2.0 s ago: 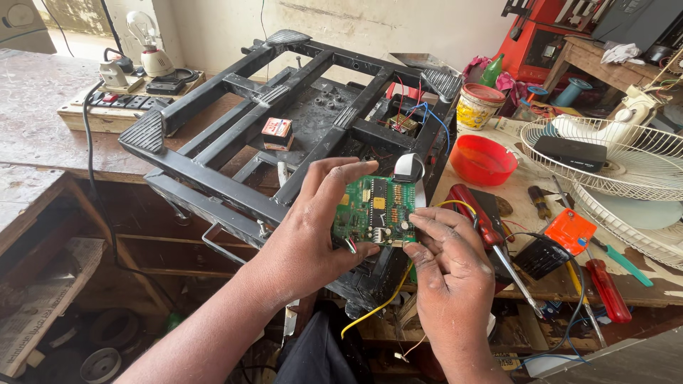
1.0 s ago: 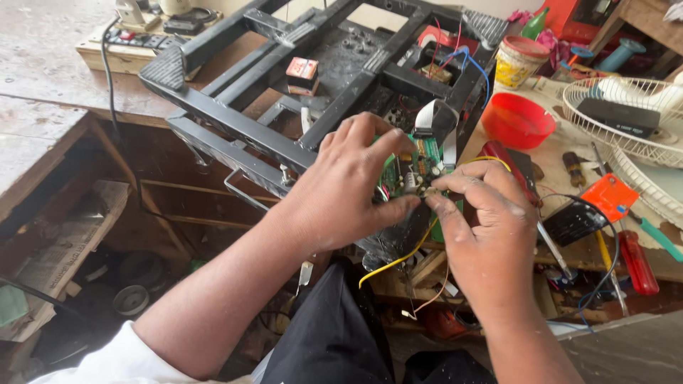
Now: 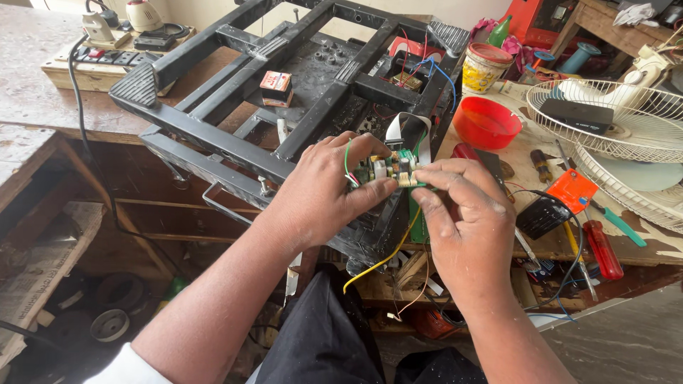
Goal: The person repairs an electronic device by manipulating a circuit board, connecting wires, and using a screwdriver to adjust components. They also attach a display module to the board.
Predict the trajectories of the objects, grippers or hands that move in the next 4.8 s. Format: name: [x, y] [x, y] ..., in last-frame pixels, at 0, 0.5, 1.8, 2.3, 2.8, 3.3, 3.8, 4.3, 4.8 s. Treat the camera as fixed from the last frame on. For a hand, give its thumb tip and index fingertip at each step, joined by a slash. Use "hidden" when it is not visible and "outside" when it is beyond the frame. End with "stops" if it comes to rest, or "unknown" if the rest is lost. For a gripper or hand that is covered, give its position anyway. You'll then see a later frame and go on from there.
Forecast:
green circuit board with ribbon cable: [384, 171] [384, 168] [371, 161] [374, 162] [372, 162] [373, 160] [373, 160] [375, 163] [372, 157]
left hand: [394, 186]/[384, 156] [397, 179]/[384, 156] [371, 199]/[366, 151] [364, 198]/[368, 153] [353, 202]/[366, 157] [351, 200]/[369, 154] [355, 198]/[371, 150] [357, 202]/[371, 156] [368, 198]/[381, 161]
right hand: [419, 192]/[419, 175] [419, 185]/[418, 170] [398, 205]/[405, 187] [402, 201]/[428, 189] [400, 202]/[425, 193] [398, 202]/[424, 192] [400, 202]/[423, 194] [401, 204]/[424, 198] [413, 206]/[430, 185]

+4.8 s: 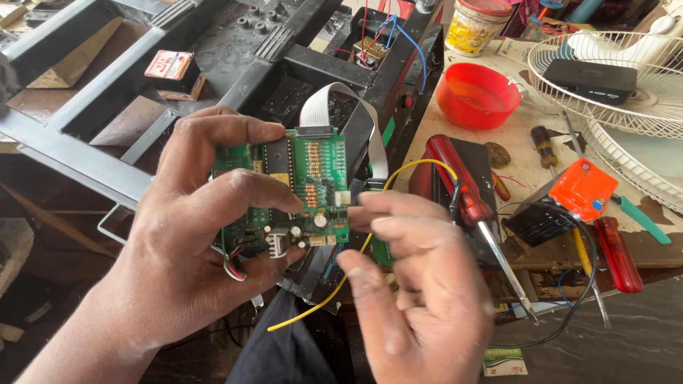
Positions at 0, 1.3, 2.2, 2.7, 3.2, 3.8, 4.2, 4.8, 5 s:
green circuit board with ribbon cable: [282, 188] [261, 215] [268, 209] [264, 212] [275, 206] [263, 210] [265, 210] [271, 210] [270, 208]
green-handled screwdriver: hidden hidden hidden outside [348, 360] outside [364, 376] [366, 366] [374, 365]
left hand: [282, 254]/[292, 199] [277, 271]/[272, 220] [282, 264]/[279, 215] [282, 263]/[272, 211] [280, 238]/[277, 191] [284, 261]/[272, 207] [281, 259]/[284, 202] [284, 254]/[310, 200] [286, 254]/[317, 206]
right hand: [358, 260]/[381, 230] outside/[469, 378] outside/[405, 357] outside/[393, 353] [356, 370]/[340, 319] [345, 365]/[345, 333] [332, 336]/[332, 312] [334, 324]/[328, 299] [343, 324]/[336, 299]

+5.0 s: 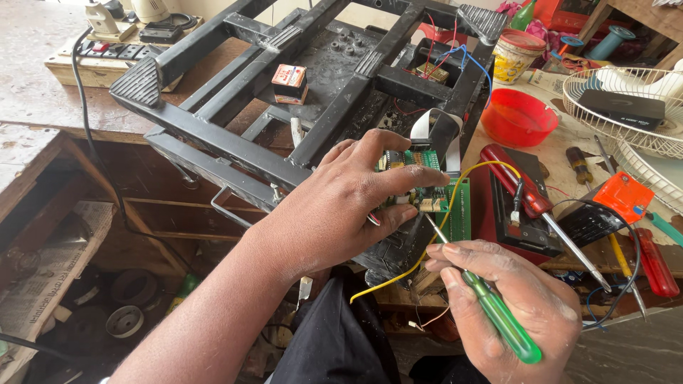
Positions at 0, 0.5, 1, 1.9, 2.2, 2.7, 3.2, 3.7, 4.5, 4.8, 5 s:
green-handled screwdriver: [486, 298] [487, 299] [496, 299] [494, 296] [493, 296] [491, 296] [494, 297] [483, 307] [508, 282] [528, 262] [530, 262]
right hand: [455, 270]/[452, 250] [455, 271]/[454, 253] [465, 272]/[464, 257] [465, 268]/[462, 252] [460, 264]/[460, 251] [458, 264]/[455, 251] [454, 260]/[457, 254] [452, 274]/[449, 249] [469, 261]/[460, 242] [497, 245]/[476, 229] [494, 238]/[474, 229]

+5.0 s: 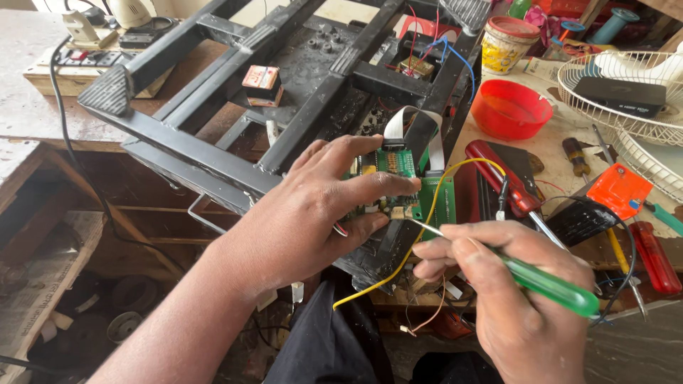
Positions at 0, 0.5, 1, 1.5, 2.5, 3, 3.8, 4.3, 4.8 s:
green circuit board with ribbon cable: [377, 181] [375, 182] [375, 182] [376, 186] [400, 188] [404, 184] stops
green-handled screwdriver: [506, 268] [469, 280] [493, 260] [532, 200] [497, 190] [479, 266] [377, 312] [378, 308] [387, 296]
left hand: [382, 226]/[415, 188] [382, 224]/[414, 186] [385, 228]/[411, 186] [379, 227]/[411, 189] [397, 245]/[419, 207] [396, 247]/[420, 213] [391, 245]/[411, 217] stops
right hand: [468, 243]/[450, 233] [427, 240]/[426, 235] [447, 225]/[433, 235] [504, 185]/[488, 193] [501, 185]/[530, 142] [523, 251]/[461, 253] [394, 341]/[378, 309] [400, 333]/[386, 304] [415, 317]/[401, 290]

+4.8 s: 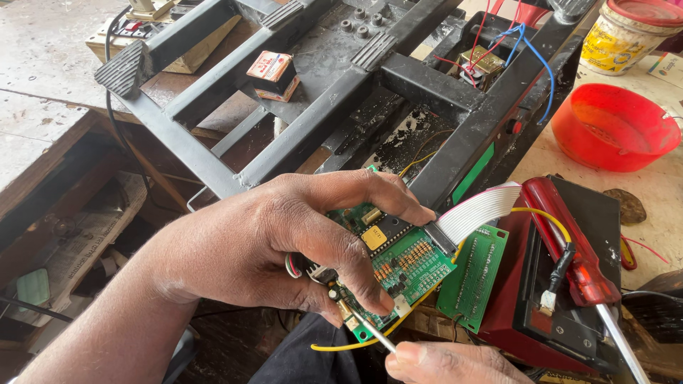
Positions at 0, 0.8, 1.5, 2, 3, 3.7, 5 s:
green circuit board with ribbon cable: [378, 250] [375, 248] [374, 247] [376, 245] [375, 245] [380, 227] [379, 149]
green-handled screwdriver: [382, 338] [378, 340] [408, 358] [423, 355] [409, 360] [465, 257] [491, 150]
left hand: [339, 339]/[366, 311] [338, 337]/[375, 309] [339, 336]/[370, 308] [339, 336]/[370, 309] [337, 333]/[363, 312] [333, 340]/[364, 277] [339, 179]/[336, 101]
right hand: [408, 374]/[401, 335] [403, 380]/[395, 343] outside/[426, 345] outside/[425, 350] [411, 371]/[399, 343] [433, 269]/[436, 239] [445, 161]/[451, 151]

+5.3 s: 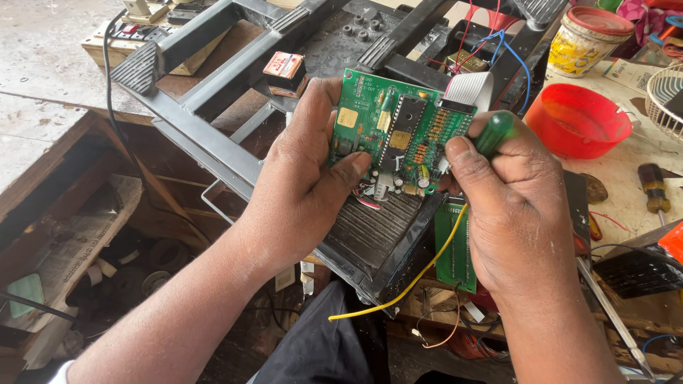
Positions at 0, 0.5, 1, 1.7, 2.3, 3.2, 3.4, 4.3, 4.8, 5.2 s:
green-handled screwdriver: [491, 135] [513, 190] [487, 182] [483, 179] [485, 177] [485, 176] [487, 176] [486, 179] [486, 182] [485, 191]
left hand: [369, 157]/[363, 95] [362, 156]/[354, 111] [361, 153]/[351, 94] [366, 150]/[357, 96] [364, 148]/[359, 91] [366, 153]/[364, 94] [366, 154]/[362, 90] [364, 153]/[361, 97] stops
right hand: [456, 146]/[456, 141] [478, 180]/[467, 166] [446, 180]/[471, 164] [441, 177]/[470, 160] [443, 177]/[469, 159] [444, 176]/[470, 158] [444, 175]/[471, 156] [444, 180]/[470, 157] [445, 180]/[469, 161] [449, 185]/[476, 166]

